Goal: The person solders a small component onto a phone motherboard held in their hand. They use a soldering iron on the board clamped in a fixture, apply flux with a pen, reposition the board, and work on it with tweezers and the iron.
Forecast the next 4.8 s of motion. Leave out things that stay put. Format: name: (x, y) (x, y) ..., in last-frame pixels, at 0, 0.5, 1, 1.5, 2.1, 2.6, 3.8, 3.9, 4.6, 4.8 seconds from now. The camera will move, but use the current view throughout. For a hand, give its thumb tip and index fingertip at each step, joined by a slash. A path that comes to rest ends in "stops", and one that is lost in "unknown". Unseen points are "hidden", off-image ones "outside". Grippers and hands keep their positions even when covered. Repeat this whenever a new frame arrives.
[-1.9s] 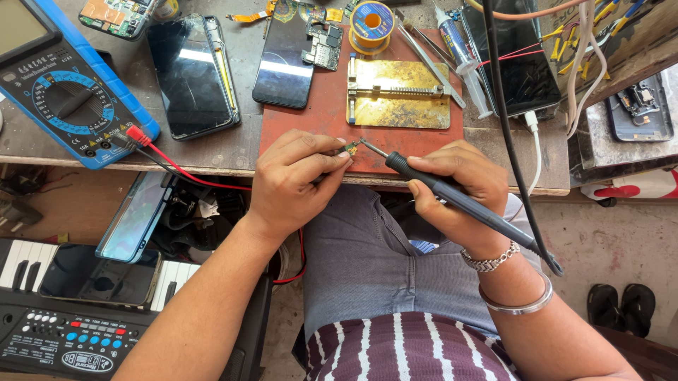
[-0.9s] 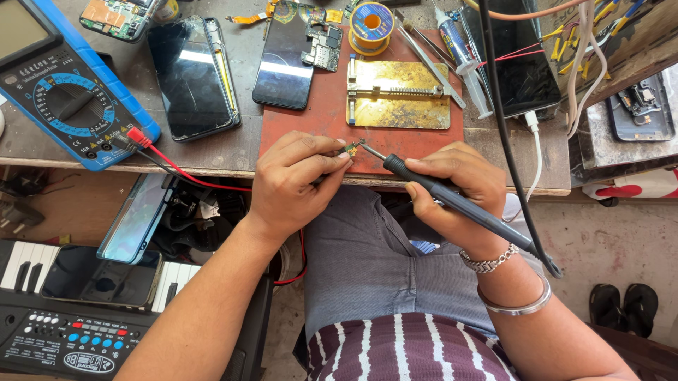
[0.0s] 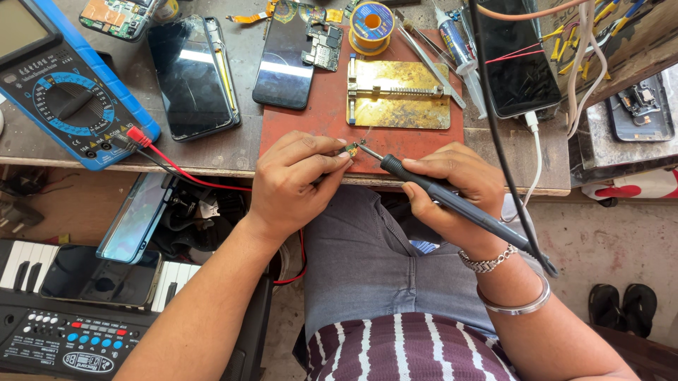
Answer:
dark grey soldering iron: (448, 198) (450, 198) (451, 198) (453, 198) (470, 187) (456, 194) (447, 193) (447, 192) (469, 187) (466, 187)
small phone circuit board: (349, 149) (349, 150) (350, 150) (351, 150) (344, 142) (342, 148) (345, 148) (346, 148) (341, 137) (343, 143)
left hand: (348, 160)/(342, 158) (347, 159)/(341, 158) (347, 160)/(340, 158) (346, 160)/(339, 159) (339, 153)/(335, 151) (338, 155)/(332, 153) (341, 157)/(337, 154) (341, 157)/(336, 155) (338, 146)/(332, 147) (336, 151)/(331, 151)
right hand: (409, 183)/(411, 161) (411, 183)/(413, 161) (408, 182)/(411, 161) (408, 182)/(412, 161) (433, 172)/(437, 151) (415, 180)/(418, 157) (406, 183)/(409, 160) (405, 183)/(408, 159) (429, 170)/(435, 150) (425, 172)/(429, 150)

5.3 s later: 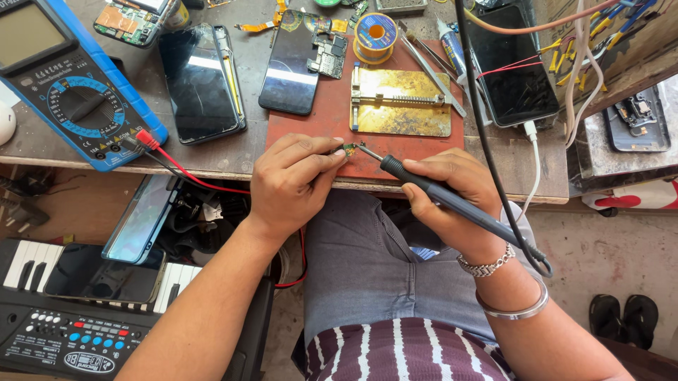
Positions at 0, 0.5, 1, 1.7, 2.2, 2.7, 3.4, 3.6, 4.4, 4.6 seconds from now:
dark grey soldering iron: (444, 196) (441, 196) (441, 196) (440, 197) (470, 192) (465, 191) (463, 193) (462, 194) (451, 197) (448, 197)
small phone circuit board: (347, 149) (349, 150) (349, 150) (348, 149) (343, 150) (343, 150) (343, 160) (342, 162) (343, 155) (345, 154)
left hand: (341, 158)/(339, 155) (342, 158)/(339, 155) (342, 158)/(338, 155) (341, 157)/(339, 154) (335, 155)/(334, 152) (331, 154)/(330, 148) (344, 178)/(338, 166) (340, 180)/(337, 171) (338, 166)/(341, 157) (338, 166)/(341, 156)
right hand: (406, 187)/(411, 163) (403, 186)/(408, 162) (403, 187)/(408, 163) (406, 186)/(411, 163) (433, 173)/(439, 152) (427, 174)/(433, 152) (423, 175)/(429, 155) (422, 176)/(429, 156) (413, 184)/(418, 164) (409, 186)/(412, 166)

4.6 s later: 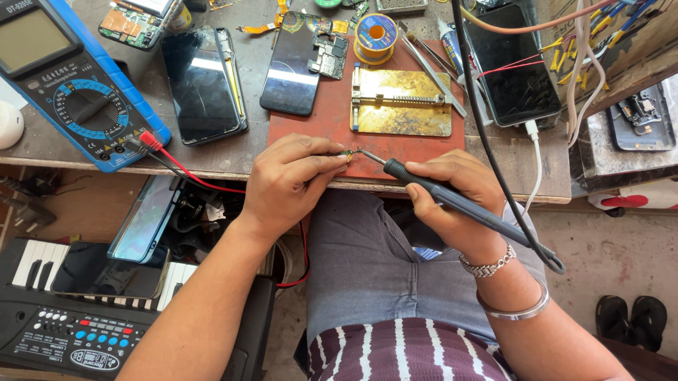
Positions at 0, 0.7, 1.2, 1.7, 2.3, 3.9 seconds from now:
dark grey soldering iron: (449, 197) (447, 197) (447, 197) (469, 194) (449, 197) (440, 199)
right hand: (410, 186)/(413, 165) (406, 186)/(411, 165) (410, 187)/(413, 166) (432, 176)/(435, 156) (410, 184)/(415, 163) (399, 190)/(404, 167)

